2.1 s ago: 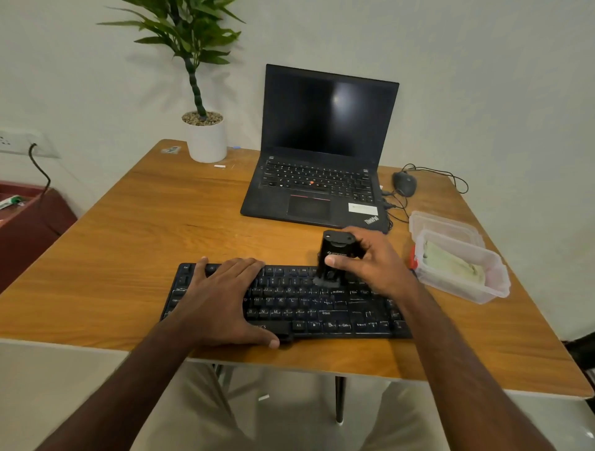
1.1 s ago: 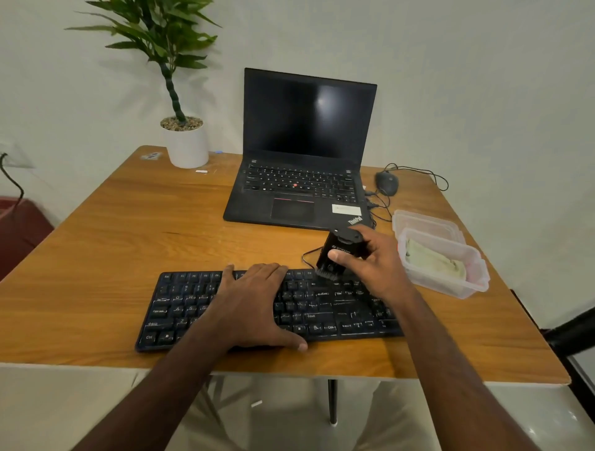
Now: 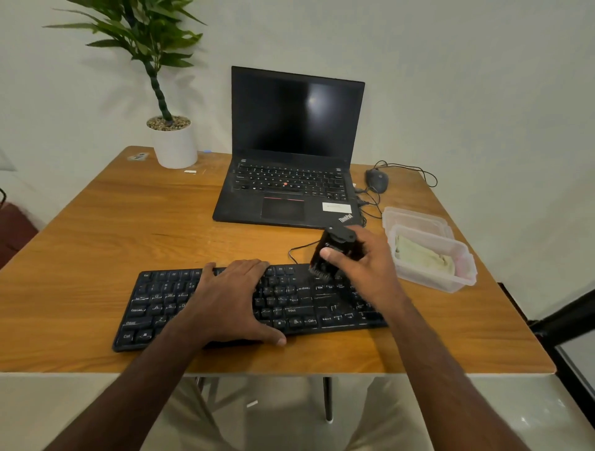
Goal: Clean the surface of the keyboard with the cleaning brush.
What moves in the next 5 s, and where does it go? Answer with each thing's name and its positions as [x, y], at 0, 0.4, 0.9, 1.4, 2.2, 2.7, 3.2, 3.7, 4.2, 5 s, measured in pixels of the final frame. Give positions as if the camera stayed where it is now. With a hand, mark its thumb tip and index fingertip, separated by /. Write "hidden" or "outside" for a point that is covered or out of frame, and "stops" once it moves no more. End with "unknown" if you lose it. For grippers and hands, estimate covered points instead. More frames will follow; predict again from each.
black cleaning brush: [333, 250] [346, 245] [330, 256] [344, 252] [337, 252] [339, 251] [368, 254] [377, 249] [384, 246] [289, 250]
black wired keyboard: [258, 303] [261, 302] [257, 303] [257, 297] [257, 296] [258, 295] [256, 292] [257, 293] [256, 293] [247, 292]
left hand: [289, 339]/[270, 257] [288, 340]/[269, 257] [288, 339]/[269, 257] [277, 335]/[263, 252] [316, 325]/[288, 280] [314, 324]/[285, 281] [311, 323]/[284, 277] [311, 323]/[283, 279] [310, 323]/[282, 280] [296, 327]/[275, 285]
right hand: [325, 252]/[329, 236] [335, 250]/[339, 233] [322, 261]/[327, 241] [334, 255]/[341, 234] [327, 258]/[330, 240] [331, 253]/[336, 235] [358, 260]/[364, 243] [368, 254]/[373, 239] [375, 251]/[380, 237] [280, 253]/[286, 232]

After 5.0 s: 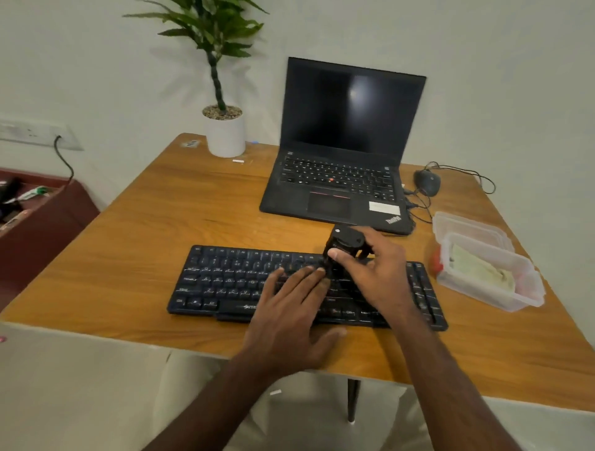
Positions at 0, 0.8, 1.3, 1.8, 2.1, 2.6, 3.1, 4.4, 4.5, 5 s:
black cleaning brush: [342, 248] [191, 241] [185, 246] [201, 239] [226, 243] [243, 245] [221, 247] [277, 243] [264, 251] [280, 252]
black wired keyboard: [307, 287] [287, 293] [287, 293] [287, 293] [287, 293] [287, 293] [307, 294] [315, 293] [315, 293] [320, 294]
left hand: [344, 328]/[323, 282] [217, 354]/[176, 316] [217, 352]/[175, 309] [219, 351]/[185, 307] [219, 348]/[185, 306] [220, 354]/[184, 307] [230, 297]/[197, 274] [236, 300]/[197, 277] stops
right hand: [332, 250]/[340, 230] [178, 248]/[184, 233] [173, 253]/[179, 240] [189, 245]/[195, 234] [215, 251]/[220, 239] [231, 252]/[238, 240] [210, 256]/[214, 242] [264, 246]/[270, 232] [254, 258]/[258, 243] [268, 259]/[271, 242]

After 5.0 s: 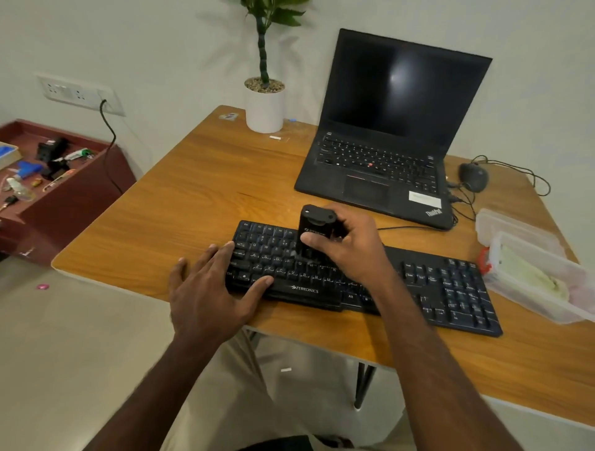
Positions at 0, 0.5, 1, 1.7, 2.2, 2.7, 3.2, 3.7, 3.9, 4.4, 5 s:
black cleaning brush: [316, 232] [334, 236] [351, 239] [418, 243] [424, 252] [412, 245] [399, 245] [408, 242] [410, 243] [453, 249] [473, 243]
black wired keyboard: [360, 277] [362, 276] [363, 276] [363, 275] [358, 274] [347, 264] stops
left hand: [267, 274]/[228, 248] [266, 275]/[228, 250] [267, 275]/[229, 249] [269, 275]/[229, 249] [393, 304]/[352, 241] [375, 294]/[333, 244] [370, 291]/[330, 244] [371, 290]/[331, 240] [371, 291]/[331, 241] stops
right hand: [303, 238]/[308, 221] [324, 242]/[326, 227] [342, 245]/[343, 227] [405, 242]/[411, 229] [412, 253]/[420, 235] [397, 249]/[407, 229] [387, 245]/[398, 226] [394, 240]/[407, 224] [397, 239]/[409, 224] [438, 247]/[449, 231] [458, 240]/[471, 226]

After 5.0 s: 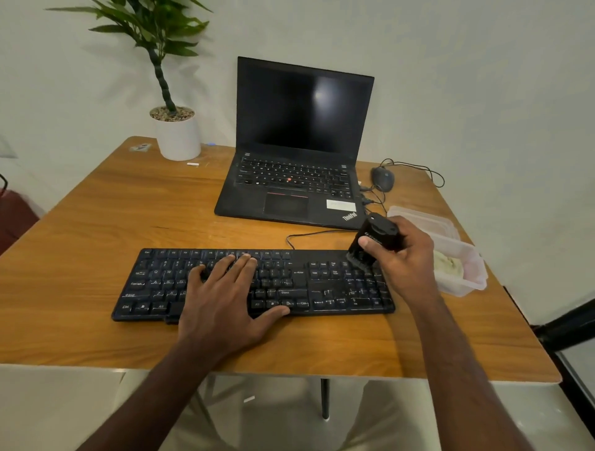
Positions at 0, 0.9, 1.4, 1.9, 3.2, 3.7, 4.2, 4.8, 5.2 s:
black cleaning brush: [373, 241] [365, 250] [379, 251] [382, 255] [338, 252] [260, 248] [154, 250] [122, 249] [148, 255]
black wired keyboard: [258, 283] [230, 283] [238, 280] [236, 281] [237, 280] [249, 280] [244, 286] stops
left hand: [287, 305]/[250, 264] [317, 307]/[283, 272] [317, 307]/[282, 269] [317, 306]/[281, 270] [315, 306]/[281, 270] [159, 295]/[126, 253] [135, 316]/[116, 254] stops
right hand: [360, 241]/[369, 226] [354, 252]/[358, 238] [370, 256]/[374, 241] [370, 259]/[376, 246] [327, 257]/[331, 242] [249, 250]/[255, 232] [140, 257]/[148, 242] [106, 253]/[117, 242] [135, 261]/[140, 248]

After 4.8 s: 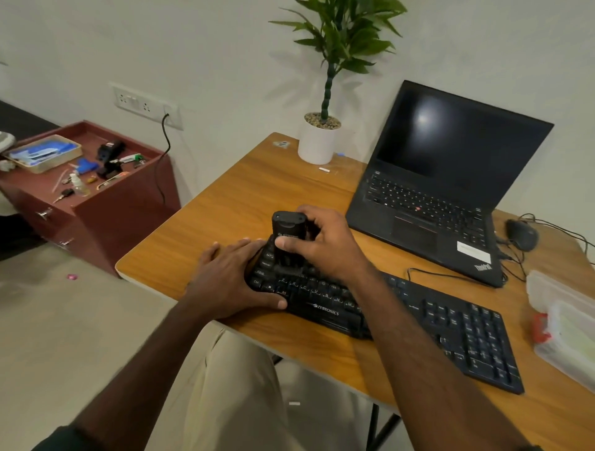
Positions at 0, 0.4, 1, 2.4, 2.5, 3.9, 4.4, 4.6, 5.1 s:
black cleaning brush: [289, 238] [308, 250] [340, 257] [373, 271] [393, 279] [460, 294] [453, 299] [454, 291] [446, 296]
black wired keyboard: [379, 310] [380, 311] [380, 310] [381, 307] [381, 307] [396, 309] [382, 302] stops
left hand: [285, 303]/[266, 236] [285, 302]/[269, 236] [286, 301]/[269, 235] [285, 300]/[269, 236] [285, 300]/[269, 235] [318, 303]/[292, 236] [416, 343]/[388, 297] stops
right hand: [278, 238]/[287, 230] [296, 252]/[303, 242] [328, 254]/[335, 246] [360, 273]/[366, 258] [382, 280]/[387, 265] [448, 285]/[461, 277] [444, 292]/[454, 281] [441, 283]/[454, 271] [437, 291]/[447, 277]

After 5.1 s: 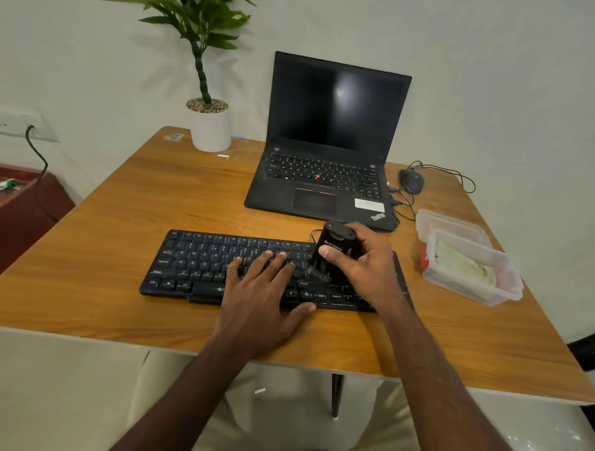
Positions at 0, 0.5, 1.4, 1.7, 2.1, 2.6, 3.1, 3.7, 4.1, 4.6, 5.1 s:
black cleaning brush: [332, 250] [351, 258] [377, 254] [344, 254] [385, 248] [387, 260] [362, 256] [407, 259] [362, 253] [404, 257] [368, 249]
black wired keyboard: [279, 271] [278, 271] [278, 270] [276, 270] [258, 272] stops
left hand: [314, 300]/[291, 263] [315, 301]/[290, 265] [315, 301]/[291, 264] [313, 300]/[289, 266] [293, 305]/[269, 268] [346, 306]/[313, 268] stops
right hand: [324, 248]/[331, 233] [342, 260]/[347, 239] [371, 256]/[371, 241] [338, 258]/[339, 239] [378, 248]/[380, 236] [376, 264]/[376, 247] [355, 260]/[356, 243] [401, 263]/[401, 250] [355, 256]/[356, 241] [396, 259]/[398, 245] [365, 251]/[365, 238]

